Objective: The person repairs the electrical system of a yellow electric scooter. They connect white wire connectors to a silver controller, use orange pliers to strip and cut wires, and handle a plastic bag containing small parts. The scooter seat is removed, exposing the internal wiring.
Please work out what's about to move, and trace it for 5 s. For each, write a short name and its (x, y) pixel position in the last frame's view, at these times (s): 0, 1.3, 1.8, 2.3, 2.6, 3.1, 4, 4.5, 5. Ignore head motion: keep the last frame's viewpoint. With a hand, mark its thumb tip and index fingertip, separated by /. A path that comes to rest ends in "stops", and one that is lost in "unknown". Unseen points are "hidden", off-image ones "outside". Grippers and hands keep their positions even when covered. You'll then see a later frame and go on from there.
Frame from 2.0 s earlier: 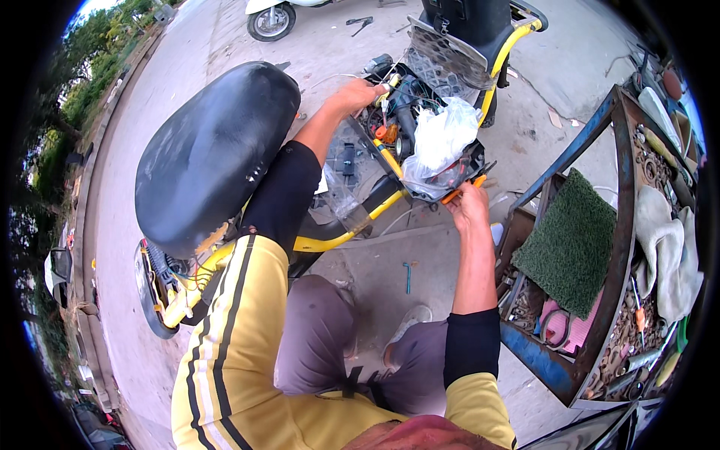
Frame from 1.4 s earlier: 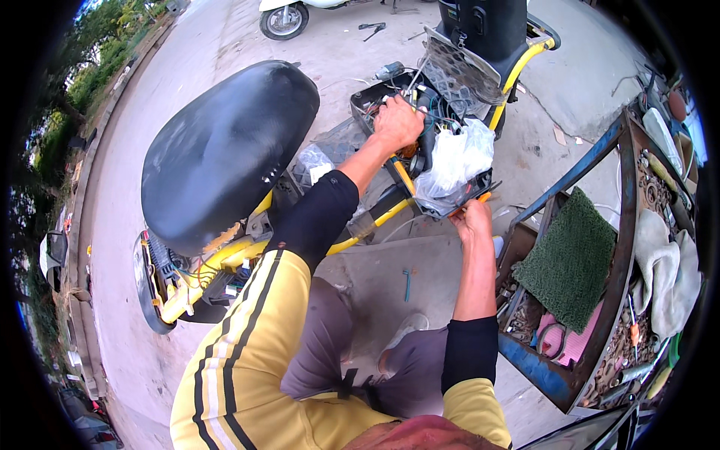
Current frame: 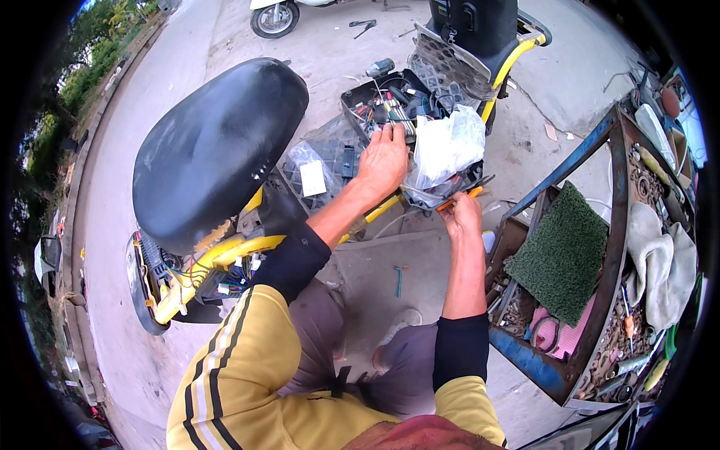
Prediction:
left hand: (401, 148)/(396, 128) (362, 97)/(361, 98) (363, 99)/(352, 102) (416, 124)/(402, 109) (414, 141)/(410, 121) (416, 141)/(410, 120) (416, 139)/(409, 120) (413, 136)/(409, 116) (411, 143)/(403, 118)

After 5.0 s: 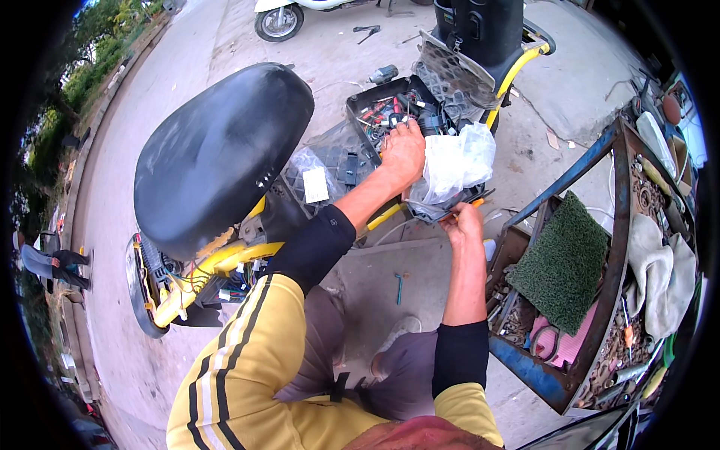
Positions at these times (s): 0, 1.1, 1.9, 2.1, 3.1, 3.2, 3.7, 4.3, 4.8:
orange-handled wire stripping pliers: (471, 204) (470, 205) (471, 206) (469, 204) (468, 203) (472, 205) (458, 180) (467, 201) (330, 313)
left hand: (416, 151)/(408, 126) (419, 130)/(400, 121) (414, 123)/(403, 117) (412, 126)/(401, 117) (397, 106)/(404, 96) (402, 105)/(406, 95) (412, 142)/(414, 116) (304, 325)/(301, 318) (200, 297)/(180, 280)
right hand: (453, 205)/(452, 198) (449, 206)/(450, 198) (450, 206)/(451, 199) (450, 205)/(450, 198) (451, 206)/(452, 200) (454, 206)/(456, 202) (450, 170)/(447, 171) (465, 189)/(456, 194) (321, 327)/(321, 307)

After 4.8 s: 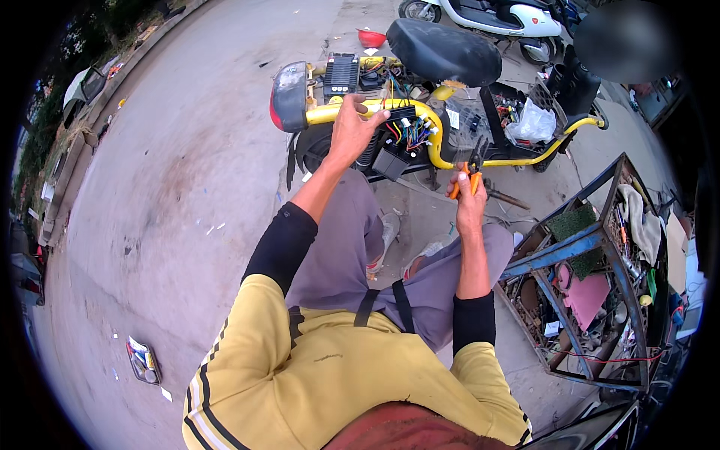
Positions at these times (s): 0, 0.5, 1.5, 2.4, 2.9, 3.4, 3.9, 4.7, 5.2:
orange-handled wire stripping pliers: (471, 169) (435, 130) (432, 135) (436, 136) (428, 133) (424, 133) (424, 132) (425, 129) (418, 131)
white connector with thin red and orange wires: hidden (370, 117) (397, 117) (385, 119) (387, 127) (394, 123) (391, 123) (374, 116) (373, 116)
left hand: (385, 115)/(363, 101) (369, 115)/(372, 115) (395, 118)/(397, 117) (384, 119)/(388, 120) (387, 133)/(390, 121) (394, 130)/(397, 117) (393, 130)/(394, 116) (393, 132)/(388, 119) (394, 133)/(393, 125)
right hand: (464, 173)/(460, 168) (426, 136)/(426, 132) (416, 145)/(425, 135) (416, 146)/(423, 139) (410, 143)/(416, 136) (403, 142)/(410, 136) stops

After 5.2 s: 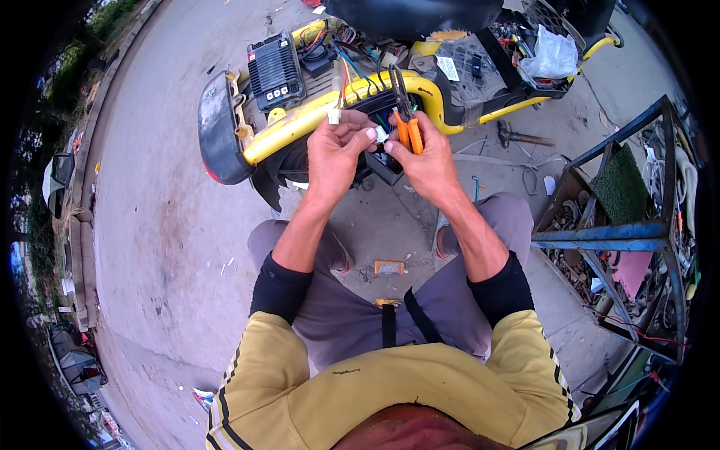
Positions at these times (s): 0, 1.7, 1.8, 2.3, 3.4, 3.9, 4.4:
orange-handled wire stripping pliers: (405, 114) (589, 377) (595, 407) (516, 413) (439, 148) (432, 141) (396, 98)
silver controller with colored wires: (385, 166) (365, 228) (362, 226) (328, 241) (374, 221) stops
white connector with thin red and orange wires: (334, 116) hidden hidden hidden (287, 93) (323, 103) (341, 103)
white controller harness connector: (380, 134) (325, 110) (318, 108) (304, 105) (343, 93) (343, 93) (358, 105)
left hand: (372, 131)/(366, 118) (339, 147)/(340, 146) (335, 148)/(335, 147) (323, 148)/(320, 146) (301, 97)/(285, 91) (324, 107)/(326, 103) (350, 107)/(340, 111)
right hand: (388, 145)/(395, 124) (517, 403)/(555, 348) (528, 421)/(558, 391) (462, 449)/(452, 415) (436, 178)/(429, 151) (427, 163)/(429, 136) (386, 120)/(389, 99)

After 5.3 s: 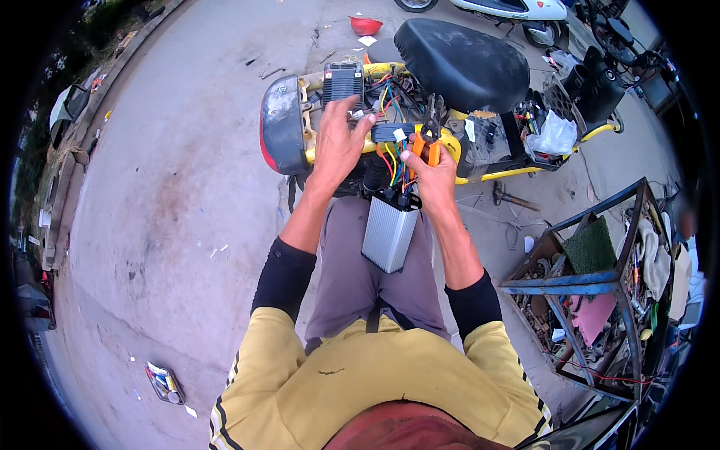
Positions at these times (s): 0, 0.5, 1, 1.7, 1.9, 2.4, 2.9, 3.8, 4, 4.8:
orange-handled wire stripping pliers: (429, 135) (430, 142) (429, 135) (408, 141) (429, 154) (423, 241) (412, 223) (411, 224) (412, 222) (417, 228)
white connector with thin red and orange wires: (357, 115) (385, 132) (390, 133) (386, 139) (377, 140) hidden hidden hidden hidden hidden
white controller harness connector: (399, 135) (404, 140) (403, 139) (396, 149) (394, 152) (389, 159) stops
left hand: (368, 119)/(354, 102) (386, 131)/(386, 134) (393, 131)/(393, 134) (386, 139)/(381, 126) (380, 139)/(376, 129) (364, 190)/(358, 172) (365, 195)/(367, 186) (367, 200)/(371, 188) (367, 199)/(371, 187) (366, 191)/(373, 181)
right hand: (403, 154)/(411, 139) (407, 158)/(415, 144) (404, 153)/(410, 139) (399, 156)/(410, 141) (414, 161)/(437, 143) (411, 238)/(431, 223) (401, 234)/(423, 213) (404, 233)/(423, 214) (405, 233)/(423, 214) (410, 237)/(429, 219)

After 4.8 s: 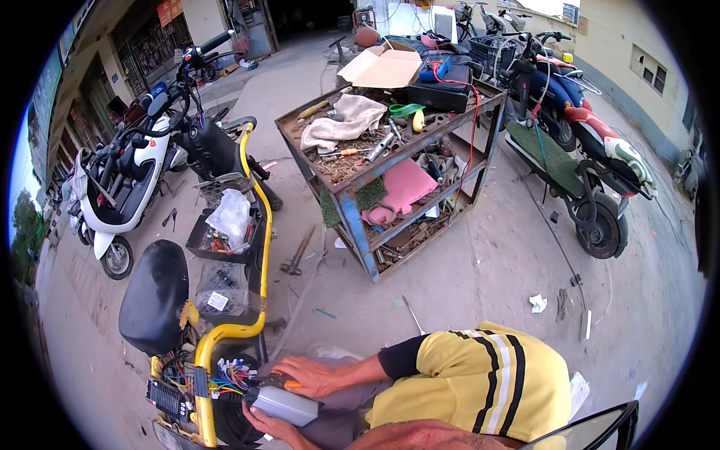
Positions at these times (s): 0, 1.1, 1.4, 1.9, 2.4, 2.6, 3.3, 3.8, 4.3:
orange-handled wire stripping pliers: (281, 381) (282, 379) (282, 384) (289, 380) (275, 401) (270, 398) (184, 441) (188, 444) (189, 446)
silver controller with colored wires: (285, 405) (285, 403) (283, 407) (285, 405) (264, 400) (259, 397) (285, 397) (281, 394) (280, 390)
left hand: (250, 409)/(246, 398) (252, 407)/(246, 398) (255, 410)/(247, 400) (260, 409)/(246, 404) (285, 398)/(269, 398) (272, 395)/(264, 393) (173, 439)/(185, 443) (181, 449)/outside (283, 397)/(271, 397)
right hand: (288, 389)/(275, 370) (289, 387)/(275, 368) (291, 386)/(276, 366) (294, 385)/(277, 365) (287, 398)/(258, 379) (286, 398)/(255, 378) (300, 391)/(274, 356) (288, 394)/(261, 356) (277, 388)/(251, 348)

